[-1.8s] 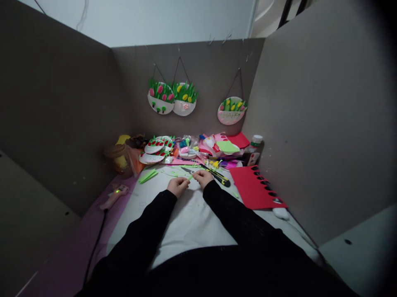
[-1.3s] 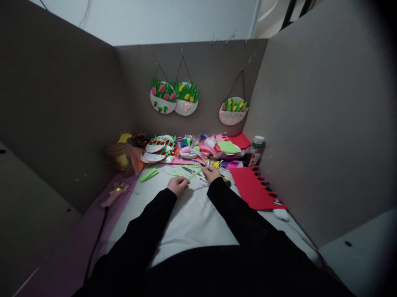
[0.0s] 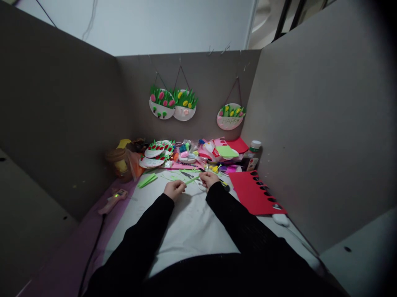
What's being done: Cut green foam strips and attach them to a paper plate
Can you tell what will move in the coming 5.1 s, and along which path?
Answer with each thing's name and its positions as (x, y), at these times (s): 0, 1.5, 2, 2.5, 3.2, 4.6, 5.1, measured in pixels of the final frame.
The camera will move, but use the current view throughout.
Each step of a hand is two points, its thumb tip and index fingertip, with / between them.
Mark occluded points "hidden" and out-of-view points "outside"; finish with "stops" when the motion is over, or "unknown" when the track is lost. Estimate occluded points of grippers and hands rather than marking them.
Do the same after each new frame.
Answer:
light green foam strip: (192, 181) (172, 173) (166, 169) (164, 169) (164, 169) (170, 169) (169, 169)
left hand: (184, 185)/(185, 188) (179, 171)/(177, 175) (174, 168)/(172, 170) (174, 169)/(172, 171) stops
right hand: (198, 174)/(201, 177) (200, 182)/(203, 184) (191, 190)/(194, 190) unknown

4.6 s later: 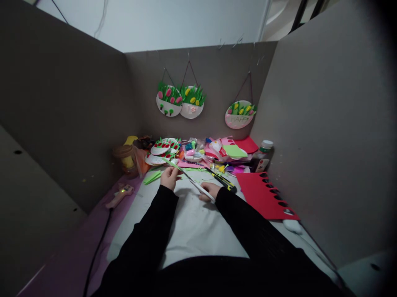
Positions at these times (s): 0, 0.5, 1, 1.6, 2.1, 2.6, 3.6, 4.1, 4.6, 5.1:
light green foam strip: (176, 167) (174, 167) (176, 167) (178, 168) (179, 169) (180, 170) (181, 171) (181, 172) stops

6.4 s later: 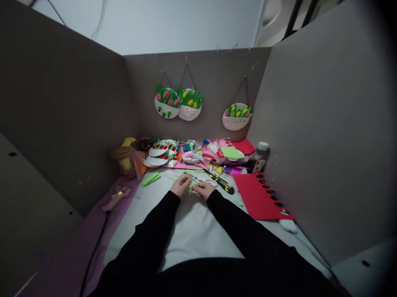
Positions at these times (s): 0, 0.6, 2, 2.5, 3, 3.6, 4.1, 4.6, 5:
light green foam strip: (189, 181) (191, 186) (151, 176) hidden hidden hidden hidden hidden hidden
thin green foam offcut: (192, 190) hidden hidden hidden (220, 176) stops
left hand: (193, 180)/(190, 183) (196, 184)/(196, 186) (145, 175)/(143, 175) (177, 187)/(180, 181) (186, 171)/(186, 171) (189, 174)/(189, 176) stops
right hand: (191, 187)/(192, 191) (191, 191)/(193, 192) (199, 188)/(197, 191) (204, 187)/(204, 182) (214, 189)/(215, 186) (229, 152)/(230, 154) (229, 157)/(229, 152) (226, 157)/(226, 152) (234, 143)/(233, 141)

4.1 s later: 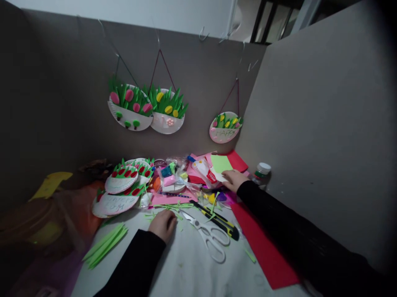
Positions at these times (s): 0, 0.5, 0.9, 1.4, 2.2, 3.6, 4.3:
plain white paper plate: (220, 176) (219, 176) (224, 168) (172, 294) (169, 264) (168, 255) (168, 247)
bunch of green foam leaves: (106, 246) (106, 246) (106, 246) (106, 246) (106, 246) (106, 246) (120, 241)
left hand: (175, 219)/(175, 221) (174, 220)/(176, 222) (173, 217)/(175, 218) outside/(164, 253) (153, 277)/(147, 258) (155, 277)/(152, 253) (119, 252)/(116, 245)
right hand: (223, 183)/(222, 175) (220, 182)/(218, 175) (230, 166)/(227, 163) outside (189, 255)/(189, 242) (183, 281)/(176, 259) (184, 278)/(178, 257)

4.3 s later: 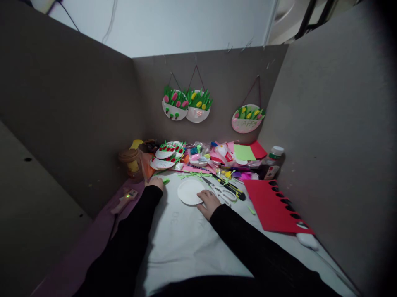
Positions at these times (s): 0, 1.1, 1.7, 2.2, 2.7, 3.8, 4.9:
coil of thin cord: hidden hidden hidden hidden (188, 145) (204, 194) (206, 197)
left hand: (163, 186)/(162, 184) (187, 208)/(192, 196) (190, 212)/(190, 198) (190, 210)/(190, 200) (190, 213)/(190, 196) (196, 193)/(196, 192) (202, 200)/(204, 202)
right hand: (199, 206)/(197, 196) (215, 151)/(213, 149) (191, 145)/(191, 145) (191, 144)/(192, 145) (188, 145)/(190, 143) (215, 195)/(211, 193) (212, 198)/(209, 195)

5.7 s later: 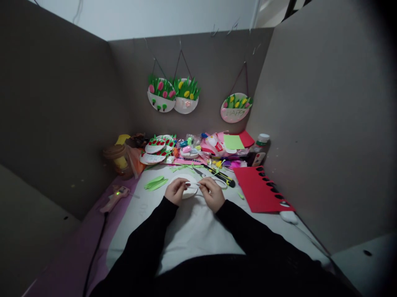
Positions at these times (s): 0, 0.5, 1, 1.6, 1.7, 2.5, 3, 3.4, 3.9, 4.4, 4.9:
coil of thin cord: (192, 189) (193, 189) (193, 188) (193, 189) (192, 188) (191, 182) (190, 184) (190, 184) (192, 186) (169, 170) (188, 170)
left hand: (185, 183)/(189, 183) (191, 188)/(194, 182) (189, 185)/(191, 185) (192, 190)/(189, 193) (190, 187)/(186, 186) (196, 190)/(196, 192) (195, 193)/(198, 193) (195, 193)/(197, 193) (192, 189)/(194, 190) (165, 171)/(166, 170) (165, 174)/(166, 169)
right hand: (202, 186)/(197, 185) (199, 189)/(194, 187) (201, 188)/(196, 186) (201, 189)/(195, 189) (200, 189)/(196, 188) (201, 186)/(196, 181) (201, 187)/(198, 185) (202, 186)/(200, 182) (206, 184)/(204, 186) (210, 180)/(209, 184) (201, 188)/(199, 188)

